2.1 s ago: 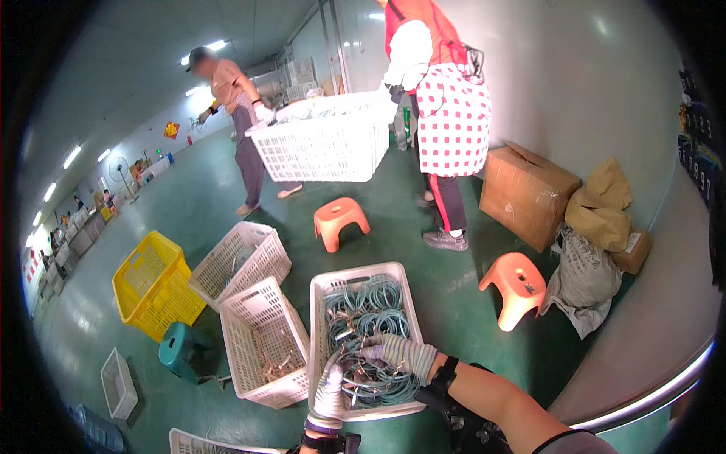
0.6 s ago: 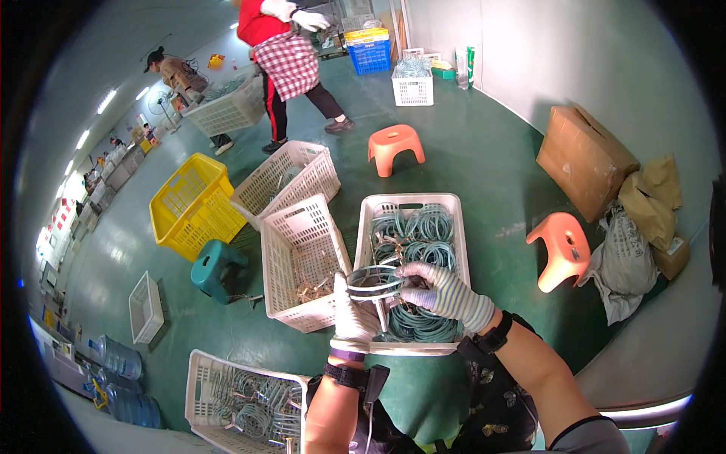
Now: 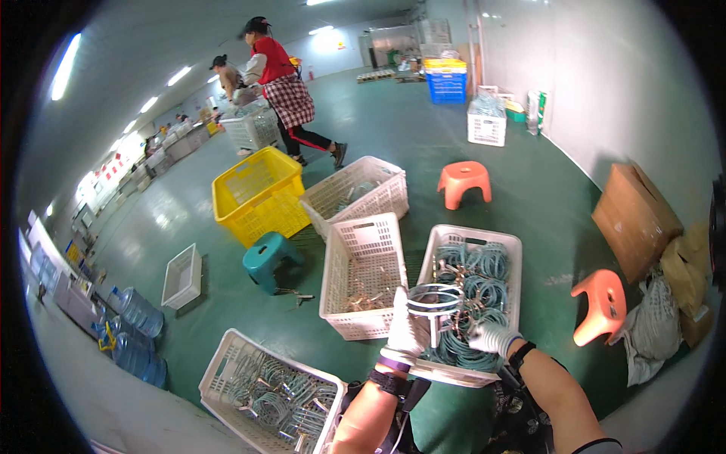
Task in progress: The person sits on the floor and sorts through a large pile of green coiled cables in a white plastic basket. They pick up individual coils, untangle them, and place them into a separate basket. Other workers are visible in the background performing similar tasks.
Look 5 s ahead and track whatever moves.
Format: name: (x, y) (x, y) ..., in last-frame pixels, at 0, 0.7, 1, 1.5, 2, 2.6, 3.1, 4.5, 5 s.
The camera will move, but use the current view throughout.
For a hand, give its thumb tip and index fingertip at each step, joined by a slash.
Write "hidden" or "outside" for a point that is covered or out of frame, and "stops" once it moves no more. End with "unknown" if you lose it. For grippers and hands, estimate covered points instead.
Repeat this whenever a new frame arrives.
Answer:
bunch of metal rings with clamps: (434, 301) (419, 298) (421, 299) (437, 307) (455, 324) (434, 308) (463, 320) (462, 319) (461, 331)
green metal ring: (467, 329) (470, 322) (477, 318) (486, 301) (464, 315) (512, 277) (472, 299) (476, 307) (467, 315)
left hand: (398, 288)/(430, 288) (380, 288)/(410, 285) (382, 287)/(413, 285) (400, 290)/(439, 291) (425, 300)/(456, 304) (390, 293)/(426, 288) (452, 317)/(448, 296) (451, 317)/(447, 294) (442, 313)/(454, 302)
right hand: (470, 345)/(475, 339) (475, 333)/(476, 329) (486, 312)/(484, 310) (499, 285)/(497, 279) (483, 297)/(479, 287) (507, 283)/(504, 273) (494, 290)/(489, 280) (489, 300)/(481, 299) (478, 305)/(473, 304)

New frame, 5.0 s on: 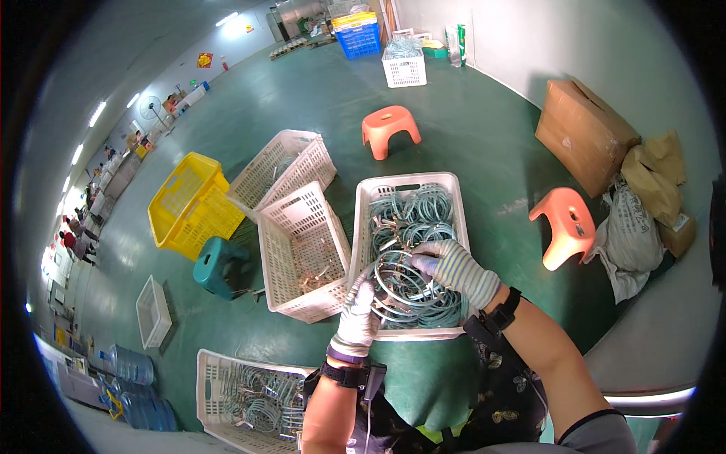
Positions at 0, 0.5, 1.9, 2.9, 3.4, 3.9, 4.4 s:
bunch of metal rings with clamps: (397, 297) (394, 292) (373, 281) (323, 271) (347, 271) (393, 286) (390, 283)
green metal ring: (402, 276) (398, 272) (373, 268) hidden hidden hidden hidden
green metal ring: hidden hidden hidden (424, 287) (434, 242) (413, 254) (404, 265)
left hand: (366, 284)/(383, 265) (367, 276)/(374, 264) (328, 270)/(370, 264) (279, 276)/(316, 258) (306, 268)/(336, 255) (369, 279)/(363, 260) (373, 287)/(359, 262)
right hand: (413, 261)/(408, 261) (410, 273)/(410, 262) (399, 302)/(401, 268) (426, 280)/(426, 278) (430, 228)/(424, 221) (429, 236)/(419, 226) (425, 255)/(418, 246)

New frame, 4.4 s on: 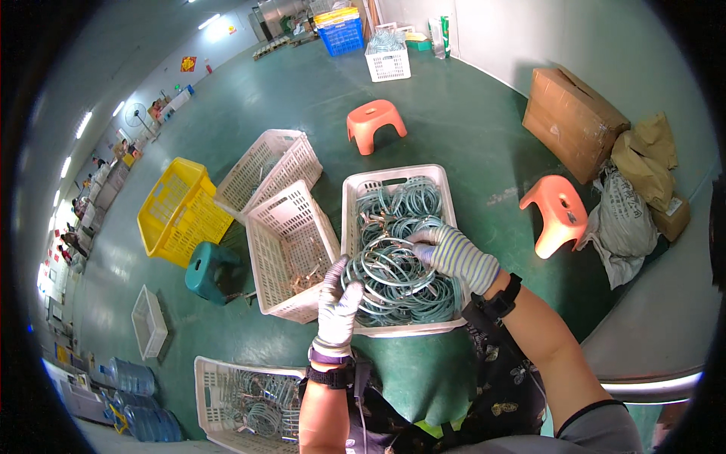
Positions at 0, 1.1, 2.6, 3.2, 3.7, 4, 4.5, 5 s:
bunch of metal rings with clamps: (379, 281) (369, 286) (371, 275) (339, 271) (334, 270) (353, 272) (385, 277) (371, 277)
green metal ring: (392, 262) (382, 267) (374, 258) hidden hidden hidden hidden hidden
green metal ring: hidden hidden hidden (400, 274) (398, 243) (411, 212) (389, 262) (384, 261)
left hand: (361, 286)/(346, 261) (354, 289)/(339, 259) (331, 275)/(350, 262) (297, 275)/(319, 261) (295, 276)/(314, 259) (314, 274)/(330, 260) (362, 281)/(354, 261) (352, 283)/(337, 259)
right hand: (412, 251)/(406, 241) (408, 271)/(398, 266) (416, 243)/(408, 239) (413, 285)/(413, 281) (417, 229)/(413, 224) (433, 205)/(428, 207) (410, 249)/(406, 249) (408, 258)/(400, 257)

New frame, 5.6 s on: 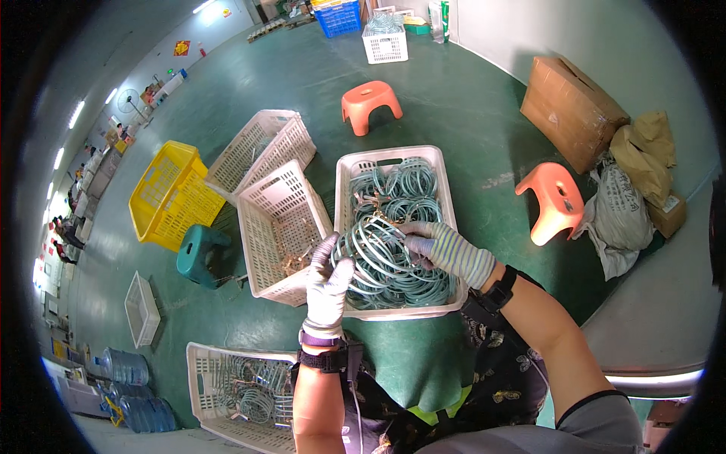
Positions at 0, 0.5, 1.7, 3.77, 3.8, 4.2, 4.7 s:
bunch of metal rings with clamps: (370, 257) (320, 267) (267, 416) hidden hidden hidden hidden
green metal ring: (380, 241) (312, 254) hidden hidden hidden hidden hidden
green metal ring: hidden hidden (379, 291) (423, 231) (426, 229) (438, 226) (456, 213)
left hand: (349, 262)/(335, 238) (261, 293)/(282, 271) (245, 424)/(248, 420) (346, 271)/(355, 263) (353, 266)/(359, 259) (386, 248)/(372, 229) (356, 238)/(351, 227)
right hand: (406, 241)/(396, 236) (403, 222)/(393, 228) (374, 297)/(377, 296) (439, 209)/(434, 203) (442, 208)/(437, 201) (448, 222)/(444, 212) (460, 206)/(454, 201)

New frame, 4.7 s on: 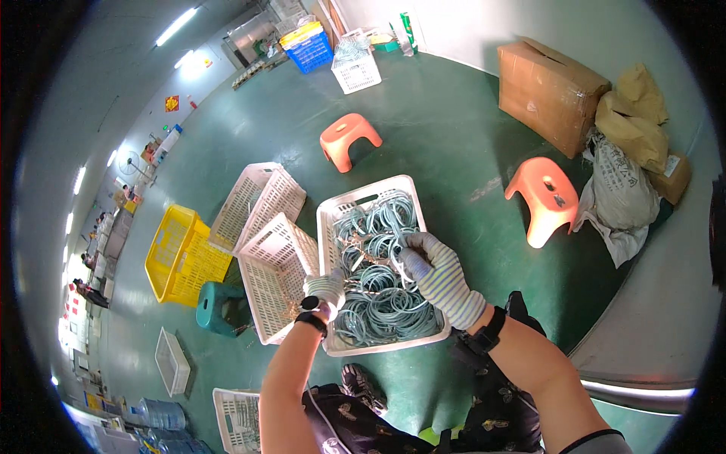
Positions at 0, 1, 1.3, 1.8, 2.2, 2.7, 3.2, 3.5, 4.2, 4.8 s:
green metal ring: (400, 261) (330, 285) (366, 257) (358, 312) (352, 302) (357, 318) (340, 330) (329, 315) (313, 318) (300, 324)
small metal clamp lever: hidden (336, 340) (318, 332) (332, 337) (343, 341) (350, 335) (342, 336) (324, 325) (310, 325) (298, 331)
left hand: (338, 285)/(333, 275) (319, 333)/(329, 307) (308, 331)/(299, 302) (354, 332)/(350, 302) (299, 314)/(344, 303) (314, 321)/(333, 300) (317, 334)/(317, 300) (307, 327)/(310, 299) (286, 318)/(293, 304) (275, 324)/(279, 310)
right hand: (402, 254)/(399, 249) (355, 279)/(352, 259) (374, 255)/(367, 245) (363, 291)/(354, 285) (358, 290)/(351, 284) (364, 300)/(360, 294) (355, 307)/(346, 313) (351, 302)/(348, 312) (362, 283)/(363, 286) (385, 306)/(386, 304)

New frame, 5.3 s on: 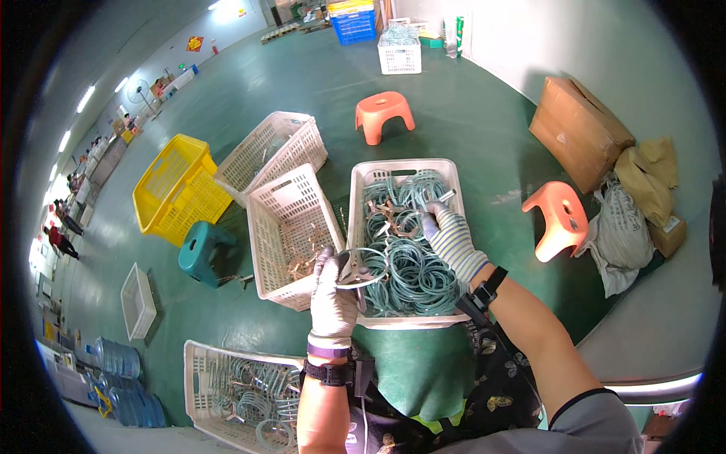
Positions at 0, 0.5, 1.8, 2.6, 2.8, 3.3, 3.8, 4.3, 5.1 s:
green metal ring: (360, 268) (373, 264) (401, 293) (388, 281) (386, 280) (361, 269) (361, 265) (391, 277) (407, 293)
green metal ring: (429, 218) (416, 227) (401, 273) (390, 268) (388, 267) (363, 258) (362, 254) (393, 268) (408, 285)
green metal ring: hidden hidden hidden hidden hidden (412, 260) (419, 236) (419, 246) (406, 275)
small metal clamp lever: (355, 274) (369, 268) (393, 301) (383, 286) (382, 285) (385, 285) (388, 284) (391, 283) (402, 298)
left hand: (330, 262)/(331, 249) (341, 257)/(348, 247) (377, 272)/(390, 262) (349, 261)/(368, 248) (343, 260)/(365, 248) (308, 263)/(340, 249) (308, 259)/(343, 244) (345, 258)/(376, 247) (373, 268)/(395, 261)
right hand: (424, 218)/(424, 212) (439, 217)/(435, 212) (418, 260)/(410, 256) (411, 263)/(400, 254) (409, 265)/(399, 256) (422, 262)/(423, 260) (437, 225)/(432, 220) (441, 230)/(431, 222) (420, 259)/(415, 260)

